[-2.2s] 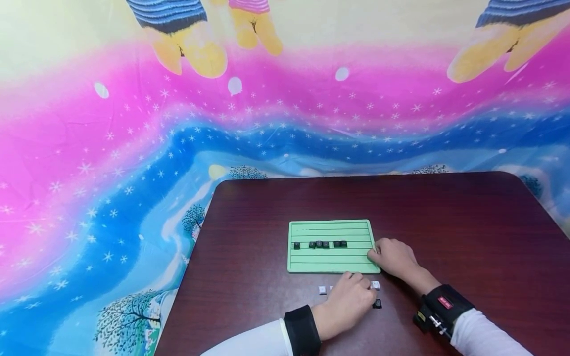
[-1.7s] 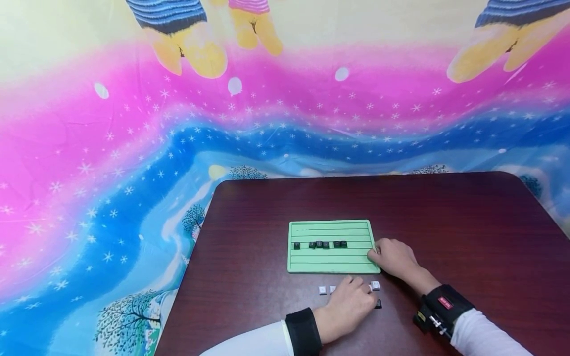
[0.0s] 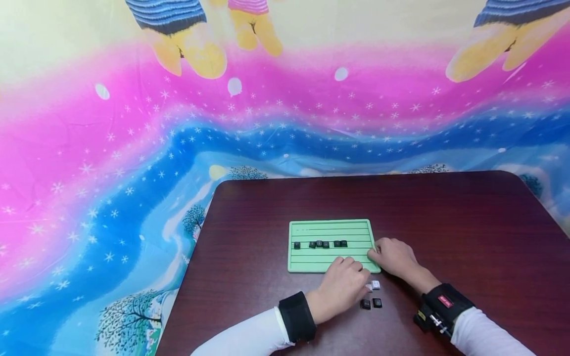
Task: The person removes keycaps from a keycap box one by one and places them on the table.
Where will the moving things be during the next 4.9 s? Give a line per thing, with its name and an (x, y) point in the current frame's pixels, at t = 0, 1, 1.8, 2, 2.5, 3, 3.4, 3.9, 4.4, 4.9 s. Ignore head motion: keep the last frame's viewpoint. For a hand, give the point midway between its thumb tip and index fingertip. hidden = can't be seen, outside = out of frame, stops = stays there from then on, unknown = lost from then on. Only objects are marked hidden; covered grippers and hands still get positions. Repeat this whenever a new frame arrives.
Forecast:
left hand: (370, 284) (358, 260) (353, 247) stops

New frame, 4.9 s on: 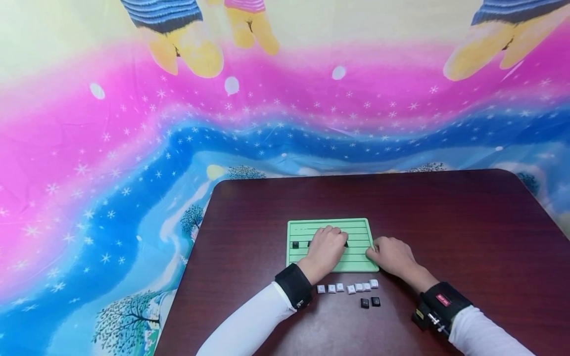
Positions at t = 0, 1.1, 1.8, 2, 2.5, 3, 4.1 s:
black keycap: (346, 244) (347, 258) (347, 269) (347, 272) (349, 286) (350, 296) (352, 303)
left hand: (347, 244) (351, 260) (350, 272) (350, 275) (353, 287) (353, 296) (354, 302)

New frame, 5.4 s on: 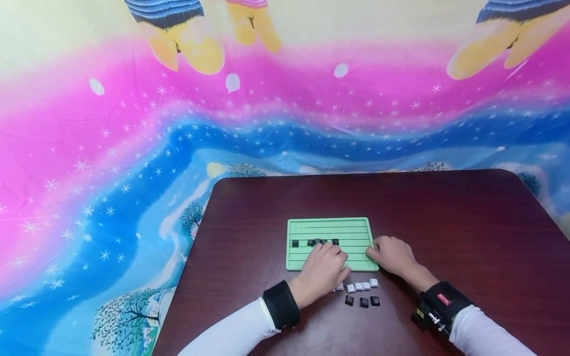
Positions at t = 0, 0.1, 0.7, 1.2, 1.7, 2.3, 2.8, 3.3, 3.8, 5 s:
black keycap: (336, 241) (336, 241) (336, 241) (336, 241) (337, 242) (337, 242) (337, 242) (336, 241) (334, 243) (334, 254)
left hand: (350, 266) (347, 263) (341, 251) (338, 244) (339, 243) (337, 242) (337, 242) (335, 241) (334, 243) (334, 257)

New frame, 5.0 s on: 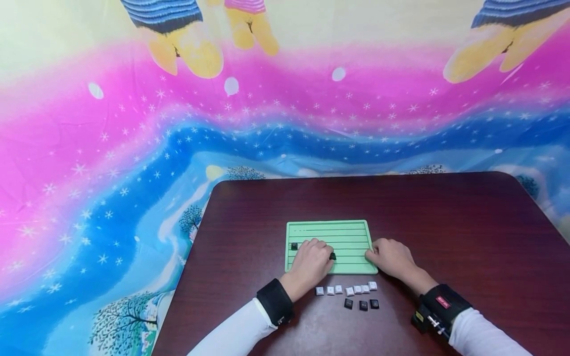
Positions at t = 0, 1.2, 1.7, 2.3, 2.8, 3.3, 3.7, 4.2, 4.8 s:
black keycap: (333, 256) (332, 268) (334, 275) (336, 287) (339, 300) (339, 304) stops
left hand: (332, 259) (335, 270) (337, 276) (338, 290) (341, 302) (340, 306) (339, 309) (339, 309) (342, 302)

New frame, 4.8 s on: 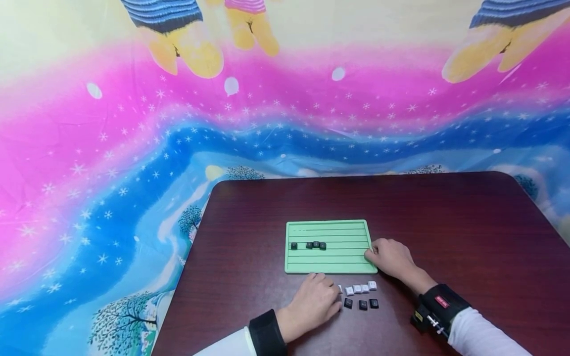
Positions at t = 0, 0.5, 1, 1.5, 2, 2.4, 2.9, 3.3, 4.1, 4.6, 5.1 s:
left hand: (342, 302) (339, 280) (331, 267) (329, 256) (328, 250) (326, 243) (325, 244) stops

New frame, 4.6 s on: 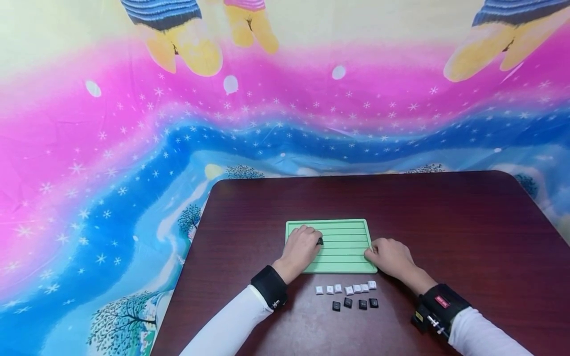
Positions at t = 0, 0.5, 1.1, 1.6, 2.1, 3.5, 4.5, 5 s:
black keycap: (320, 241) (321, 245) (322, 253) (322, 257) (324, 263) (326, 282) (327, 301) (326, 303)
left hand: (323, 243) (322, 247) (325, 253) (326, 259) (328, 263) (331, 282) (330, 303) (329, 304)

